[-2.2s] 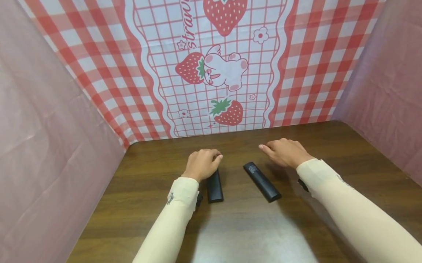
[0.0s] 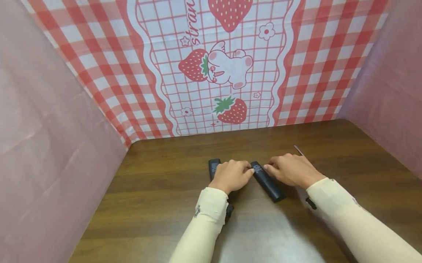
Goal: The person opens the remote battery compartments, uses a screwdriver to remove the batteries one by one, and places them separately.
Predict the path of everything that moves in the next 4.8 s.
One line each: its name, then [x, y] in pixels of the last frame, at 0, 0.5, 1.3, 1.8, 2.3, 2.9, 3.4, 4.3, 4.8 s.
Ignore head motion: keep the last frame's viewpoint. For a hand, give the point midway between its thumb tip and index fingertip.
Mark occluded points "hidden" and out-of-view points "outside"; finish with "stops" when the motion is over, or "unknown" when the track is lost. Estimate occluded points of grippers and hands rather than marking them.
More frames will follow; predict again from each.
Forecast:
right hand: [269, 167] [270, 168] [271, 175] [271, 180] [271, 183] [271, 184] [270, 182] [270, 181] [271, 177]

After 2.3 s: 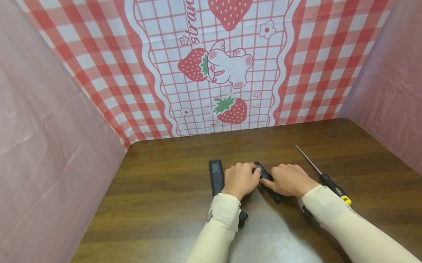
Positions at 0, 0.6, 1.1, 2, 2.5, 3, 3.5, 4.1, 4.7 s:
black remote control: [269, 182] [269, 180] [269, 179] [269, 180] [268, 177] [266, 173] [264, 171] [262, 170] [260, 170]
black battery cover: [277, 197] hidden hidden hidden [275, 194] [273, 189] [271, 187] stops
left hand: [262, 168] [261, 166] [263, 165] [261, 168] [260, 169] [263, 166] [265, 166] [265, 165] [266, 160]
right hand: [273, 183] [273, 185] [272, 183] [272, 181] [272, 178] [272, 174] [270, 173] stops

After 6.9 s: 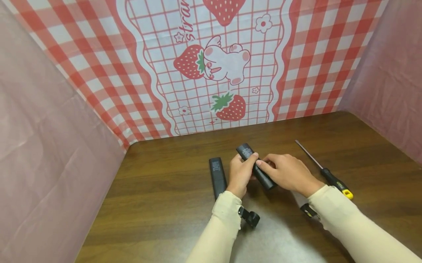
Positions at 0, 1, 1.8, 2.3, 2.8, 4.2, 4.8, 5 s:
left hand: [259, 154] [258, 153] [257, 150] [256, 149] [254, 149] [254, 148] [251, 148] [251, 149]

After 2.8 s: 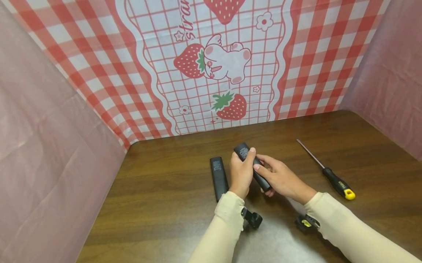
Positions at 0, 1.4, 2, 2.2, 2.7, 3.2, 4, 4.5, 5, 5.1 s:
left hand: [255, 149] [255, 148] [252, 148] [252, 148] [251, 148] [249, 149] [246, 149] stops
right hand: [257, 161] [258, 160] [257, 160] [257, 160] [256, 160] [255, 163] [257, 169] stops

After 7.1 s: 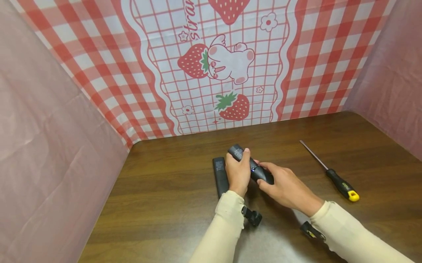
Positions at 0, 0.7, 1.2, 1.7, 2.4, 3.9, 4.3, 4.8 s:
black battery cover: [265, 176] [267, 174] [271, 174] [273, 174] [280, 177] [305, 176] [307, 176] [310, 178]
right hand: [261, 170] [266, 170] [270, 170] [271, 171] [278, 174] [302, 173] [306, 172] [309, 176]

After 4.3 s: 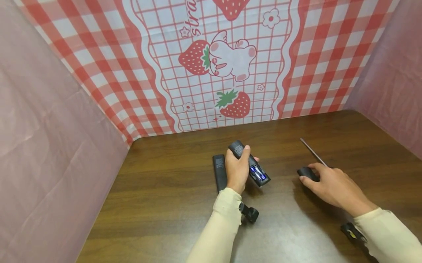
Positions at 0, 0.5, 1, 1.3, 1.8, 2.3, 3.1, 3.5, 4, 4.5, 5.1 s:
black battery cover: [308, 175] [310, 176] [308, 180] [307, 181] [308, 181] [311, 183] stops
screwdriver with black and yellow handle: [325, 165] [325, 165] [325, 165] [325, 165] [325, 165] [325, 165] [325, 165] [325, 165] [328, 171] [329, 171] [333, 170]
right hand: [306, 171] [309, 175] [309, 179] [309, 181] [309, 181] [315, 171] [330, 169] [338, 175] [338, 177] stops

